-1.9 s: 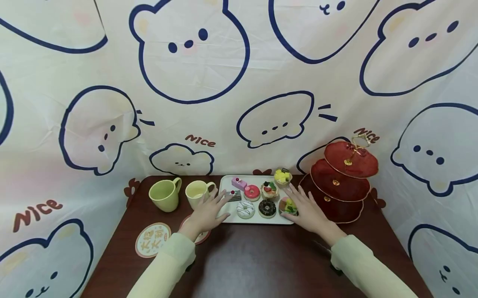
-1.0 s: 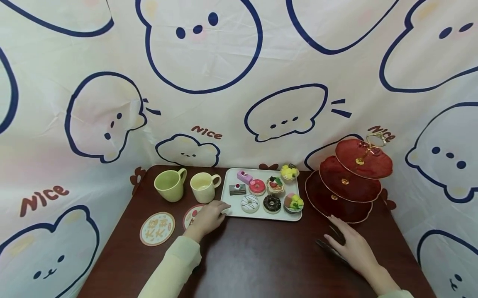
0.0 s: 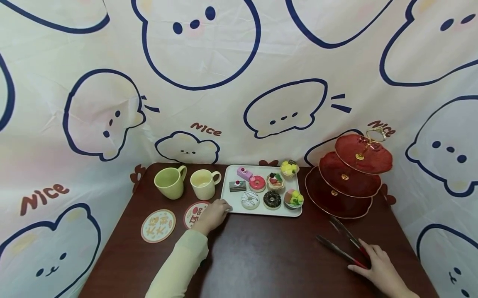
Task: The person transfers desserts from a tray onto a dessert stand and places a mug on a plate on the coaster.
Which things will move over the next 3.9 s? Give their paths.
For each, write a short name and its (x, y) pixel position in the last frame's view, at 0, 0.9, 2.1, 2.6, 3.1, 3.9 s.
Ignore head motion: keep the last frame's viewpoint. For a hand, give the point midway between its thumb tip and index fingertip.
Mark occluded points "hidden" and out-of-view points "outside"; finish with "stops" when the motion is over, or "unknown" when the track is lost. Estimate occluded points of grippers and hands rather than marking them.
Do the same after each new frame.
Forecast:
metal tongs with red handles: (350, 248) (351, 247) (330, 233) (322, 228) (316, 222) (314, 218)
right hand: (349, 252) (355, 258) (332, 243) (326, 236) (321, 230) (318, 223)

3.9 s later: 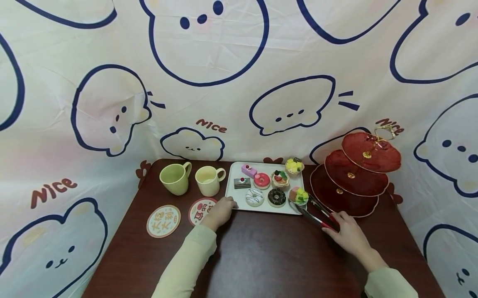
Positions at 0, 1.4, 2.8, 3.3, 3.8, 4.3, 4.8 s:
metal tongs with red handles: (320, 216) (321, 214) (343, 204) (344, 203) (344, 203) (344, 204) (347, 206)
tart with pink, yellow and green toppings: (299, 196) (300, 194) (327, 183) stops
right hand: (323, 221) (325, 219) (349, 212) (351, 211) (350, 210) (351, 212) (354, 214)

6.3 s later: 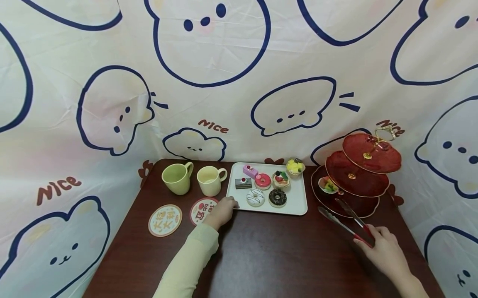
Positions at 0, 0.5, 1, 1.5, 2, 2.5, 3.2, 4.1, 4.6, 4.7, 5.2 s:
metal tongs with red handles: (350, 223) (333, 212) (322, 204) (318, 200) (311, 197) (304, 196) (295, 196) (301, 197) (312, 197) (313, 198) (324, 202)
cream tart with red berries: (280, 178) (280, 178) (280, 178) (280, 178) (280, 178) (280, 178) (280, 178) (285, 178) (295, 178) (296, 178) (306, 182)
right hand: (357, 233) (339, 220) (328, 211) (324, 208) (317, 205) (310, 203) (301, 201) (307, 202) (318, 205) (319, 205) (328, 212)

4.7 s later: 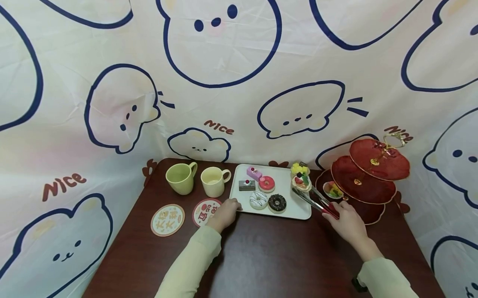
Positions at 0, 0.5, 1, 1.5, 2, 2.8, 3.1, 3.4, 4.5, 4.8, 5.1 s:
metal tongs with red handles: (318, 202) (329, 207) (340, 213) (352, 219) (361, 227) (378, 229) (382, 227) (385, 224) (380, 215) stops
cream tart with red berries: (301, 182) (311, 186) (321, 190) (333, 195) (341, 201) (360, 204) (366, 205) (369, 204) hidden hidden hidden
right hand: (324, 210) (333, 217) (345, 222) (356, 229) (366, 236) (383, 240) (387, 237) (388, 233) (383, 222) (381, 221) (380, 220)

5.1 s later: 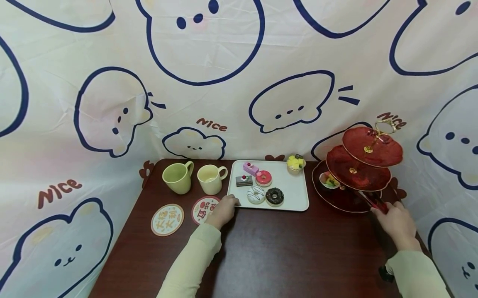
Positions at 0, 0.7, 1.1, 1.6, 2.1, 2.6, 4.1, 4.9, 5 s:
metal tongs with red handles: (374, 201) (376, 203) (379, 205) (381, 209) (382, 214) (377, 220) (327, 191) (316, 183) (315, 183)
right hand: (377, 208) (379, 210) (383, 213) (387, 219) (389, 223) (385, 229) (333, 199) (321, 191) (319, 190)

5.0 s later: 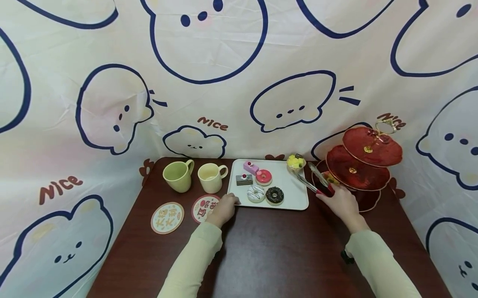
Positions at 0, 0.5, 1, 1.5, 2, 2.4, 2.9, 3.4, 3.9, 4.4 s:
metal tongs with red handles: (315, 182) (309, 179) (306, 177) (306, 177) (304, 179) (305, 182) (304, 185) (308, 190) (312, 193) (317, 195)
yellow tart with chocolate wafer: (297, 162) (297, 162) (297, 162) (295, 162) (294, 164) (292, 167) (290, 171) (292, 176) (294, 178) (297, 181)
right hand: (319, 190) (314, 188) (311, 183) (310, 182) (309, 183) (309, 186) (310, 190) (314, 195) (319, 199) (323, 202)

